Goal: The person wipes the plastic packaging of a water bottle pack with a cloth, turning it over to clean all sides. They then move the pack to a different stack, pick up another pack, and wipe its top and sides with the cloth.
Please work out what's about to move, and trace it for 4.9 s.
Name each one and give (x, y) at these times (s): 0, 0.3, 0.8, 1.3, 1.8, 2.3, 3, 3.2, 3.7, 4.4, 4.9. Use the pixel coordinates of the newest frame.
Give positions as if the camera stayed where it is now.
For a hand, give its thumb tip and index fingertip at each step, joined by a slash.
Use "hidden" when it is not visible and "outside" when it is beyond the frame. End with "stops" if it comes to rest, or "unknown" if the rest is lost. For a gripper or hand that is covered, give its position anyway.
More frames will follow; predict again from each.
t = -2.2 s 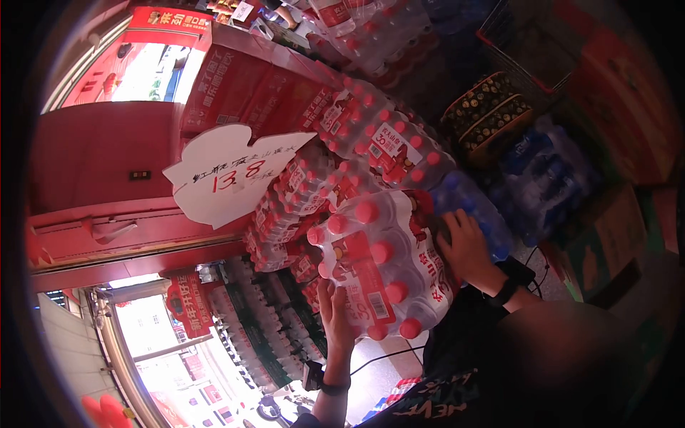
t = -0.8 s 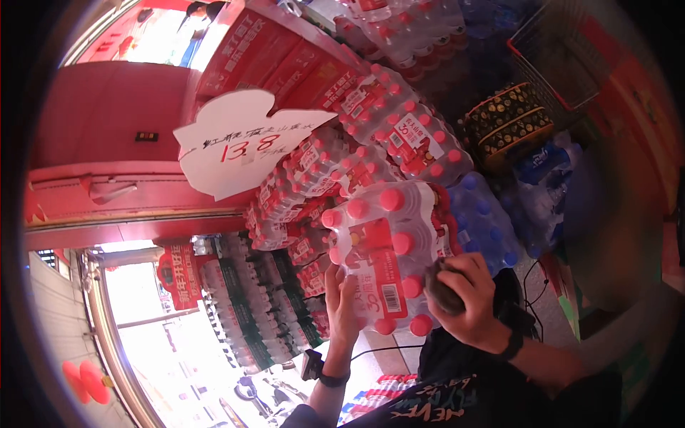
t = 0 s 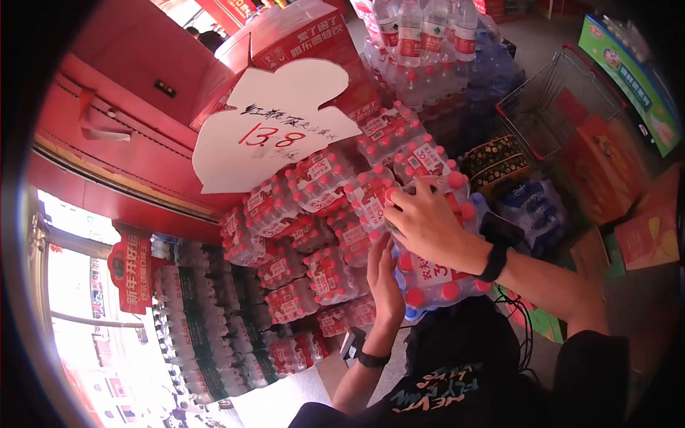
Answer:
dark grey cloth: (398, 212) (435, 283) (467, 198) (379, 202) (444, 293) (416, 192) (496, 182) (476, 189) (474, 198) (523, 224) (526, 336)
red-capped water bottle pack: (437, 244) (432, 235) (437, 243) (427, 242) (429, 248) (437, 251) (445, 245) (439, 242) (436, 246) (433, 244) (494, 322)
left hand: (384, 249)/(385, 235) (397, 196)/(397, 184) (400, 196)/(402, 192) (392, 202)/(397, 186) (401, 200)/(399, 186) (399, 198)/(401, 188) (362, 276)/(374, 271) (396, 320)/(409, 318) (435, 296)/(442, 289) (368, 278)/(380, 272) (515, 280)/(518, 274)
right hand: (397, 227)/(395, 216) (423, 304)/(421, 295) (456, 208)/(460, 198) (374, 210)/(377, 201) (440, 304)/(438, 297) (412, 206)/(418, 199) (488, 189)/(487, 163) (455, 183)/(441, 166) (467, 195)/(460, 181) (504, 211)/(492, 211) (530, 316)/(519, 325)

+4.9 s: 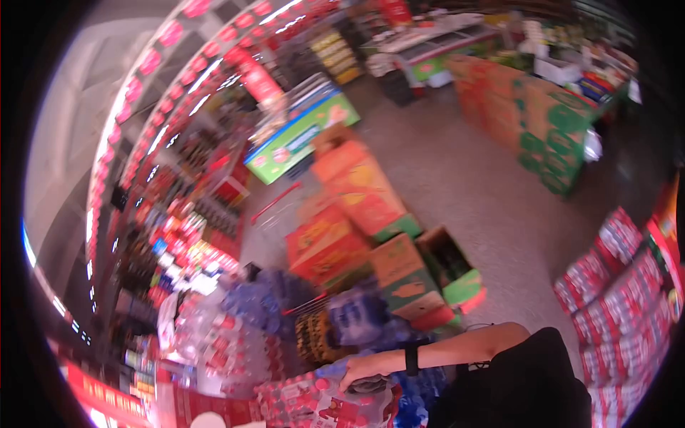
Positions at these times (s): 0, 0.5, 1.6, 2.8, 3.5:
dark grey cloth: (367, 383) hidden (627, 274) (615, 267) (601, 328)
red-capped water bottle pack: (353, 404) (525, 349) (613, 250) (607, 254) (607, 257)
left hand: (317, 392)/(321, 385) (501, 325)/(502, 320) (613, 218)/(605, 230) (608, 234)/(601, 239) (604, 232)/(593, 236)
right hand: (338, 387)/(356, 389) (562, 341)/(552, 329) (631, 260)/(629, 270) (617, 260)/(623, 268) (607, 323)/(603, 331)

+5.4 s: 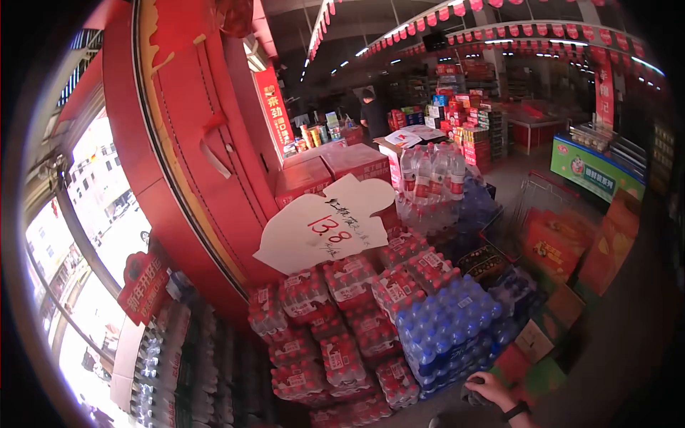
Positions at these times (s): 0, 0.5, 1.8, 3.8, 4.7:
dark grey cloth: (474, 393) (435, 338) hidden (362, 395) (502, 267)
red-capped water bottle pack: (299, 380) (299, 380) (299, 380) (309, 389) (456, 288)
left hand: outside outside/(350, 427) (292, 392)/(290, 391) (270, 392)/(282, 396) (405, 287)/(414, 299)
right hand: (466, 385)/(468, 382) (426, 335)/(426, 315) (405, 331)/(406, 321) (355, 387)/(348, 386) (499, 253)/(491, 257)

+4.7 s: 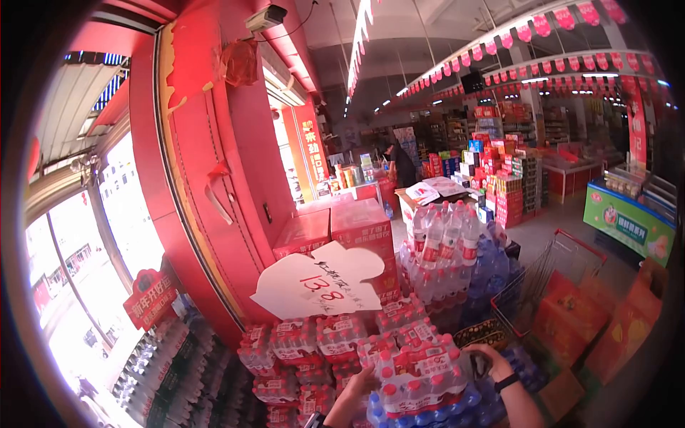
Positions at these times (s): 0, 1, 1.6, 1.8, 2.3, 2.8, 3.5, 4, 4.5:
dark grey cloth: (478, 364) (414, 371) (383, 362) (384, 378) (370, 391) (340, 391) (371, 380) (368, 375) (368, 374)
left hand: (368, 365)/(379, 377) (374, 379)/(383, 382) (376, 375)/(379, 383) (376, 378)/(380, 385) (360, 388)/(367, 391) (336, 384)/(344, 379) (379, 382)/(375, 374) (378, 375)/(377, 371) (373, 371)/(371, 367)
right hand: (479, 348)/(469, 351) (406, 378)/(411, 363) (379, 370)/(383, 360) (378, 381)/(381, 372) (367, 396)/(368, 385) (359, 386)/(362, 370) (398, 364)/(398, 354) stops

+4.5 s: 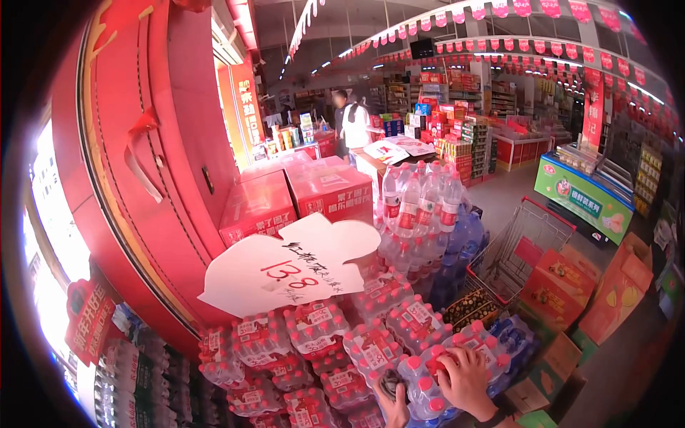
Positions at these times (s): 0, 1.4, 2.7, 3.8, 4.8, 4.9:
dark grey cloth: (392, 385) (395, 395) (392, 406) (389, 418) (446, 419) (447, 418)
red-capped water bottle pack: (454, 369) (457, 368) (456, 369) (466, 376) (436, 368) (435, 365)
left hand: (398, 381)/(392, 375) (391, 391)/(391, 385) (396, 398)/(393, 394) (377, 417)/(379, 409) (396, 392)/(402, 383) (392, 388)/(396, 380)
right hand: (440, 374)/(441, 361) (442, 384)/(442, 371) (441, 385)/(440, 380) (440, 412)/(439, 395) (448, 426)/(443, 424) outside/(444, 427)

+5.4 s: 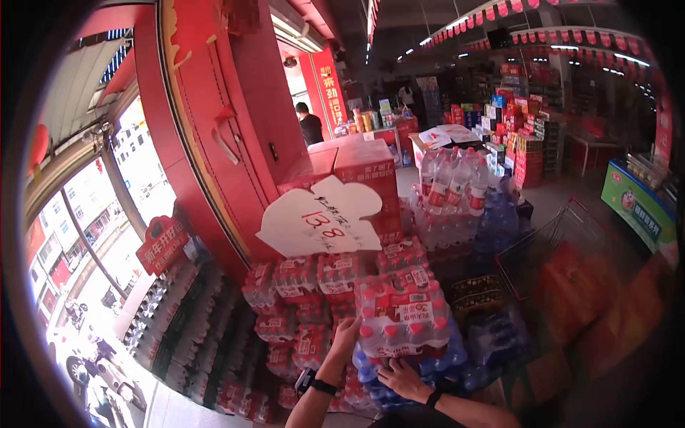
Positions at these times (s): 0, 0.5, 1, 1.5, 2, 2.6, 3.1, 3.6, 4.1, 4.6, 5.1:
dark grey cloth: (389, 367) (411, 365) (409, 367) (390, 365) (419, 362) (442, 352) (428, 295) (414, 281) (365, 289) (440, 285) (384, 279)
left hand: (358, 318)/(364, 321) (358, 318)/(364, 316) (360, 318)/(366, 317) (359, 320)/(367, 320) (363, 327)/(367, 318) (363, 336)/(363, 318) (359, 320)/(365, 320) stops
right hand: (388, 379)/(382, 373) (404, 375)/(400, 370) (404, 378)/(401, 374) (381, 376)/(381, 373) (407, 371)/(408, 365) (438, 364)/(439, 359) (423, 310)/(421, 298) (409, 287)/(409, 280) (361, 299)/(358, 293) (430, 292)/(432, 287) (382, 287)/(381, 281)

